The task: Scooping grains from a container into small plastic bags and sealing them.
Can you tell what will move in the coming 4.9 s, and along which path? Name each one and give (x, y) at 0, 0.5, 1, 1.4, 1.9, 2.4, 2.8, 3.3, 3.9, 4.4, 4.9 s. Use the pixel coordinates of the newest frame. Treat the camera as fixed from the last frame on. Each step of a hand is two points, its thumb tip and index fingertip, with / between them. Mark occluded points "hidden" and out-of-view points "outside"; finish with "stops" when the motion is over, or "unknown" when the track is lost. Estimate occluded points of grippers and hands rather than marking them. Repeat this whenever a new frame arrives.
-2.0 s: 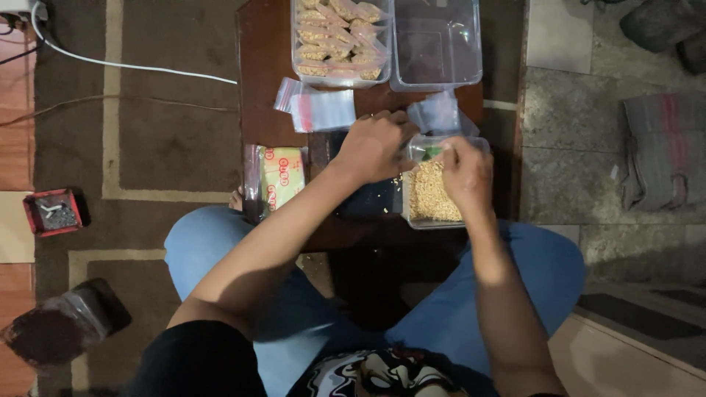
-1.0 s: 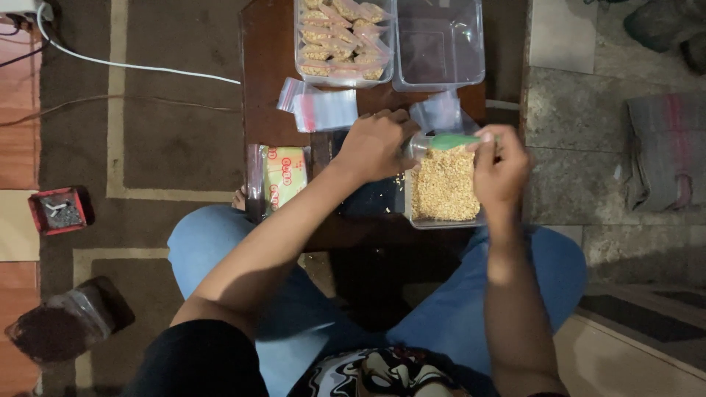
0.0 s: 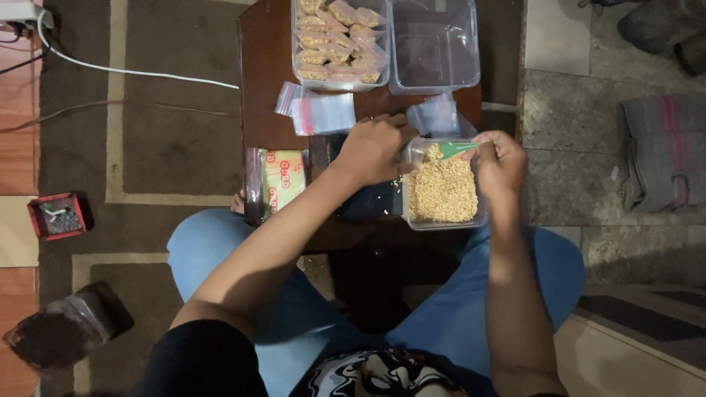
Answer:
small green plastic scoop: (453, 149) (448, 142) (435, 157) (450, 150) (436, 146) (433, 156) (444, 150) (446, 146) (442, 155) (438, 146) (434, 157)
right hand: (485, 141)/(472, 143) (489, 135)/(473, 135) (454, 152)/(442, 154) (482, 144)/(469, 144) (466, 139)/(454, 143) (448, 151)/(440, 155) (482, 145)/(469, 145) (475, 142)/(465, 144) (469, 149)/(456, 149) (468, 140)/(455, 141) (453, 150)/(443, 152)

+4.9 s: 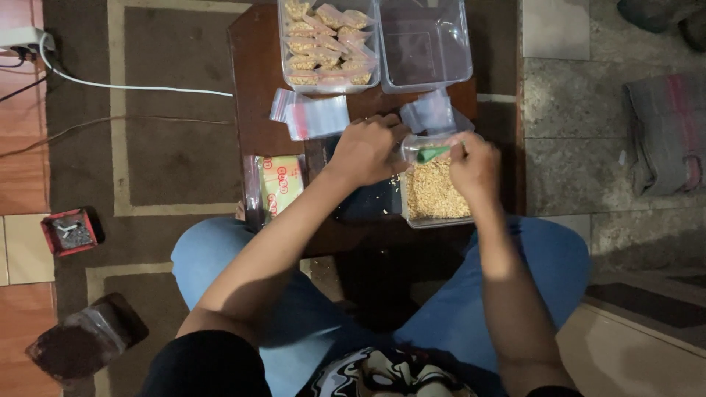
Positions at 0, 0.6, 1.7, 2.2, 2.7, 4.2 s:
small green plastic scoop: (432, 153) (426, 148) (446, 147) (446, 140) (442, 151) (442, 153)
right hand: (452, 145)/(442, 148) (452, 144)/(442, 144) (477, 138)/(464, 139) (477, 134)/(465, 137) (466, 147)/(452, 149) (467, 148)/(455, 148)

